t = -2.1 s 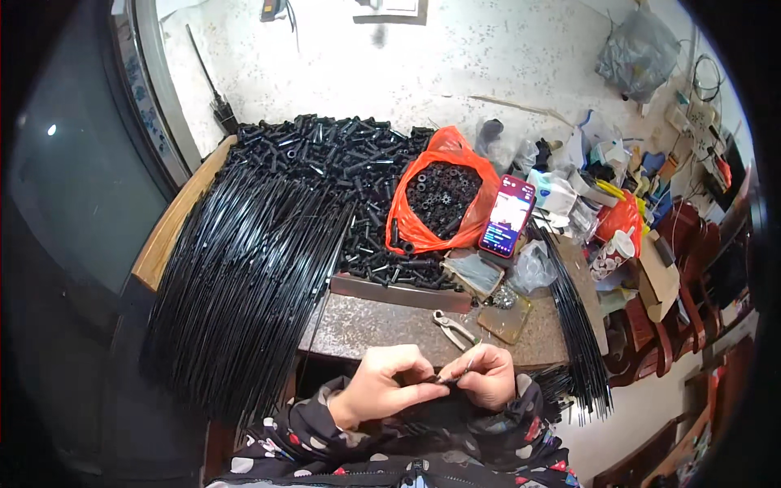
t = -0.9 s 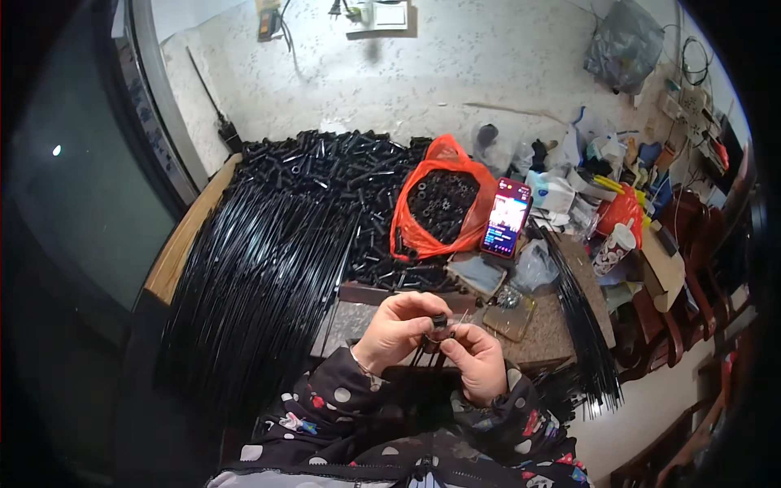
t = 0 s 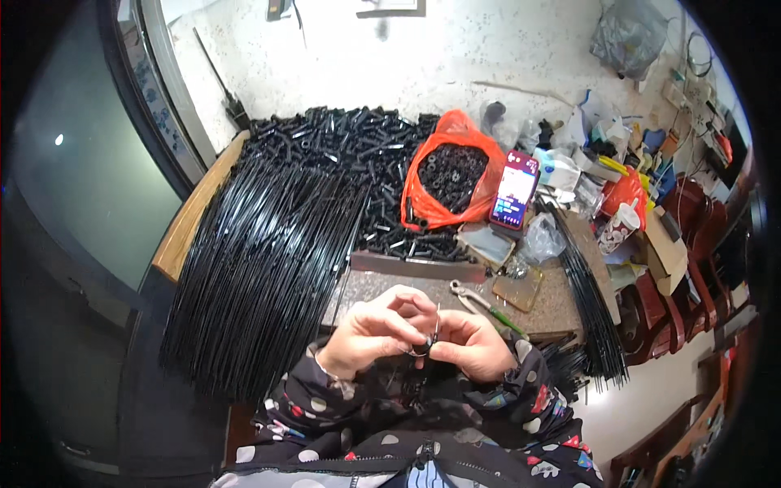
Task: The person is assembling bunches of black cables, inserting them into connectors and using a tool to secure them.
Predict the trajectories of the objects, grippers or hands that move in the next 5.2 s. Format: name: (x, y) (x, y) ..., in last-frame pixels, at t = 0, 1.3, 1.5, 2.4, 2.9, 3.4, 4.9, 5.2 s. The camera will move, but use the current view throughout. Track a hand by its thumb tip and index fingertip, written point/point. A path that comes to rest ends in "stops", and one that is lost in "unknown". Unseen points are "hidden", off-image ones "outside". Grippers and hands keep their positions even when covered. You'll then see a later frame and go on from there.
bunch of black rods: (415, 376) (435, 348) (420, 370) (388, 350) (361, 335) (371, 350) (387, 338) (388, 338)
black ring connector: (421, 346) (442, 330) (422, 347) (387, 329) (360, 312) (373, 329) (386, 315) (386, 316)
green-handled pliers: (483, 305) (483, 305) (483, 305) (477, 309) (441, 342) (427, 372) (443, 358) (442, 362)
thin metal wire: (437, 322) (465, 325) hidden hidden hidden hidden hidden hidden
left hand: (408, 348)/(418, 334) (437, 340)/(445, 320) (420, 352)/(441, 344) (412, 332)/(413, 337) (345, 287)/(385, 277) (364, 305)/(409, 306) (432, 340)/(421, 305) (428, 326)/(421, 305)
right hand: (434, 347)/(421, 328) (435, 343)/(445, 308) (425, 363)/(442, 284) (494, 345)/(495, 323) (469, 384)/(474, 368) (446, 403)/(436, 403) (451, 392)/(432, 364) (450, 399)/(431, 383)

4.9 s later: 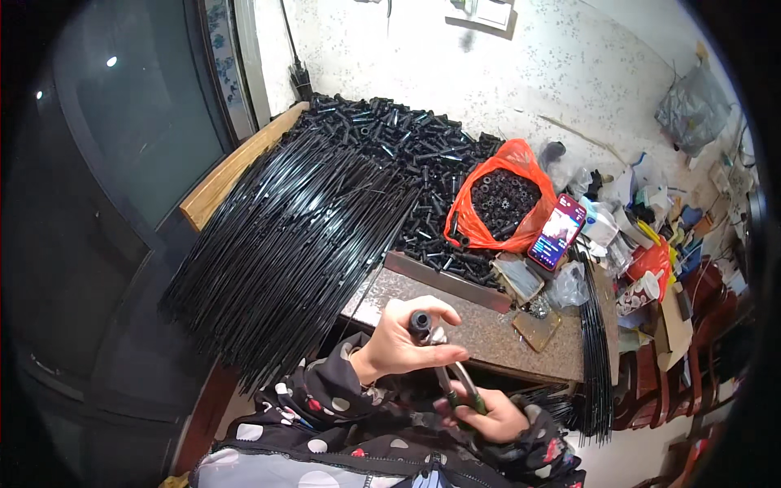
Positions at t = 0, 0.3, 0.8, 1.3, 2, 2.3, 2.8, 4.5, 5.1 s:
bunch of black rods: (415, 345) (413, 346) (402, 343) (411, 339) (458, 363) (443, 372) (476, 358) (413, 346) (394, 352)
black ring connector: (420, 322) (418, 323) (418, 321) (425, 319) (471, 345) (452, 357) (466, 347) (412, 325) (403, 333)
green-handled pliers: (454, 376) (451, 379) (529, 299) (512, 296) (553, 309) (544, 319) (527, 345) (452, 376) (475, 333)
left hand: (458, 357)/(456, 321) (456, 342)/(454, 320) (458, 339)/(453, 307) (462, 338)/(457, 307) (502, 368)/(504, 319) (487, 383)/(486, 331) (492, 361)/(483, 308) (458, 337)/(452, 317) (418, 345)/(448, 327)
right hand: (456, 411)/(444, 379) (452, 416)/(437, 397) (521, 330)/(526, 324) (530, 317)/(531, 304) (487, 351)/(501, 342) (469, 364)/(486, 354) (521, 346)/(518, 328) (450, 407)/(451, 369) (478, 355)/(497, 344)

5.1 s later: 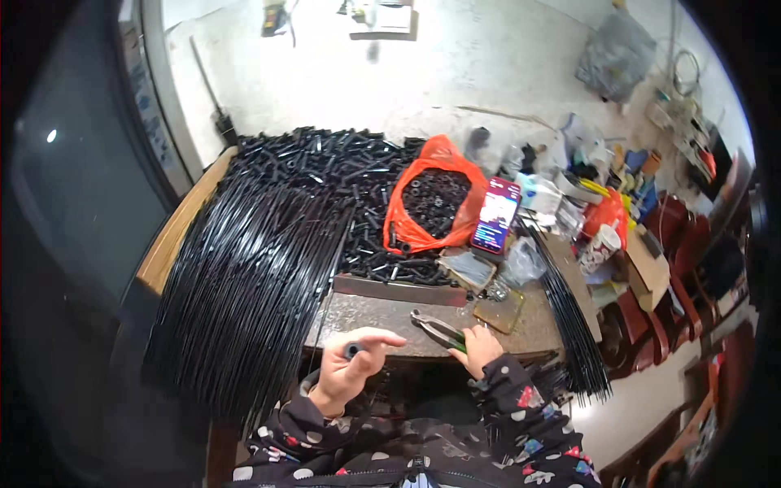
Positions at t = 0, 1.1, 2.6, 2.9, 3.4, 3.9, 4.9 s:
bunch of black rods: (360, 370) (539, 373) hidden hidden hidden hidden hidden
green-handled pliers: (442, 332) (461, 327) stops
ball of metal wire scraps: (497, 290) (497, 290) (495, 304) (488, 305) stops
bunch of black rods: hidden hidden hidden hidden (207, 267) (209, 273) (253, 146)
left hand: (367, 360)/(399, 336) (299, 291)/(331, 287) (224, 282)/(223, 282) (206, 279)/(203, 276) (205, 284)/(199, 280) (214, 282)/(205, 278) (274, 155)/(270, 162)
right hand: (452, 352)/(468, 336) (581, 313)/(588, 306) (512, 305)/(505, 296) (482, 332)/(473, 323) (457, 347)/(446, 337) (454, 345)/(445, 337) (458, 344)/(453, 338)

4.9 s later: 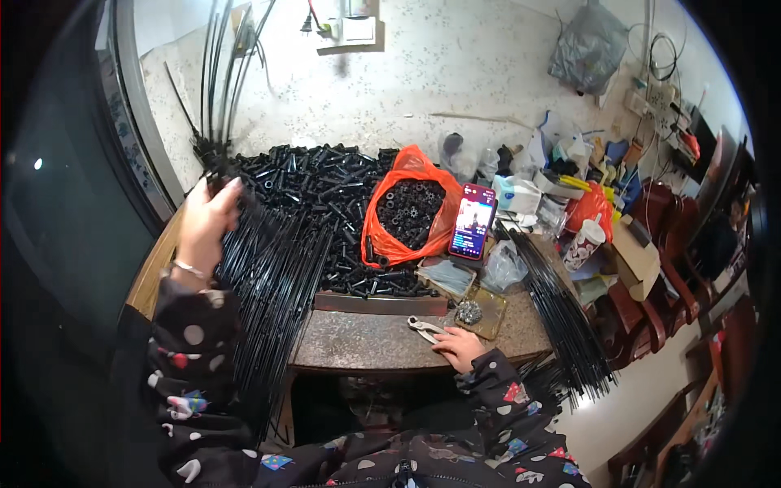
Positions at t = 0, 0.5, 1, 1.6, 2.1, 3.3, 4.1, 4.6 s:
bunch of black rods: (217, 177) (305, 228) (343, 249) (349, 238) (471, 190) (382, 245) (383, 252) (376, 256)
left hand: (237, 184)/(235, 192) (338, 255)/(325, 254) (357, 277)/(369, 275) (365, 295)/(364, 291) (331, 277)/(342, 272) (247, 183)/(247, 209) (395, 288)/(403, 275) (391, 301)/(403, 292)
right hand: (442, 353)/(436, 347) (433, 371)/(421, 359) (374, 366)/(367, 345) (383, 337)/(381, 344) (466, 283)/(459, 274) (386, 327)/(383, 325) (385, 383)/(390, 360) (400, 348)/(396, 345)

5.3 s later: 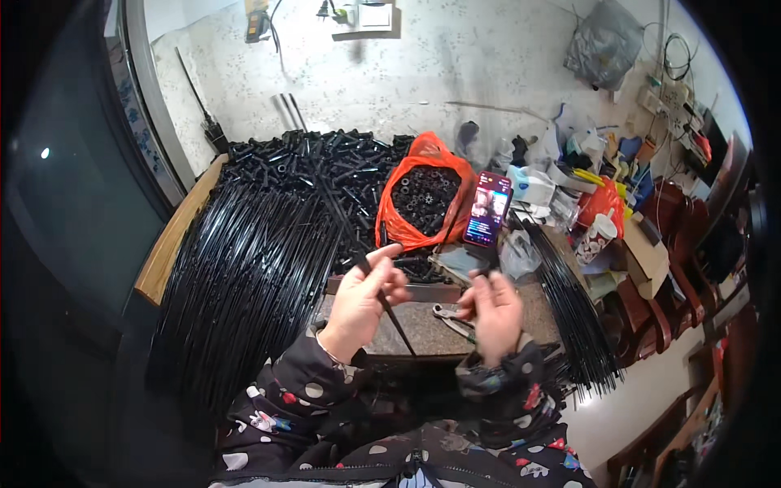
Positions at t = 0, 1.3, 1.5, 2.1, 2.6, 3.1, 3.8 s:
bunch of black rods: (491, 238) (394, 317) (401, 328) (399, 328) (391, 313) (392, 304) (390, 292)
left hand: (386, 258)/(402, 254) (403, 355)/(393, 323) (398, 376)/(427, 354) (407, 374)/(421, 364) (406, 371)/(424, 357) (409, 353)/(424, 340) (413, 322)/(420, 310)
right hand: (481, 280)/(472, 277) (477, 271)/(405, 291) (458, 293)/(427, 303) (420, 301)/(412, 304) (399, 361)/(389, 333) (424, 271)/(418, 257) (446, 296)/(437, 281)

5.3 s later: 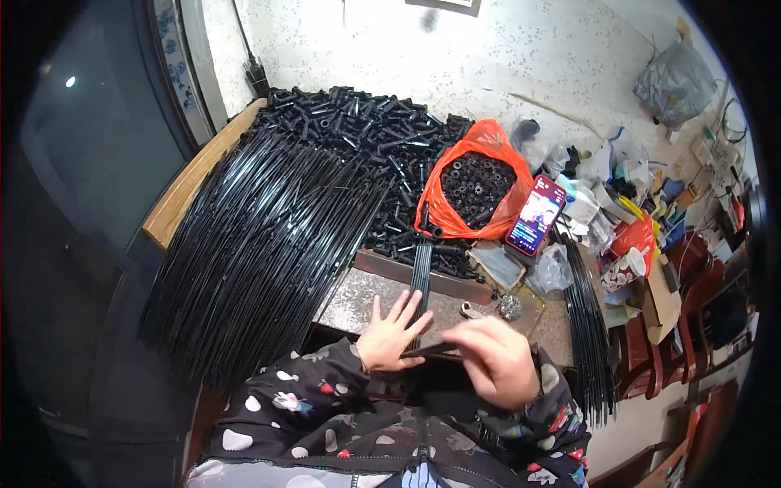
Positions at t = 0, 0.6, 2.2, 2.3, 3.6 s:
bunch of black rods: (417, 305) (410, 319) (405, 340) stops
thin metal wire: hidden (413, 387) (381, 441) stops
left hand: (425, 357)/(429, 312) (399, 365)/(416, 330) (406, 380)/(415, 328) stops
right hand: (460, 360)/(444, 340) (494, 271)/(495, 267) (438, 290)/(436, 279) (433, 296)/(430, 284) (445, 275)/(446, 269)

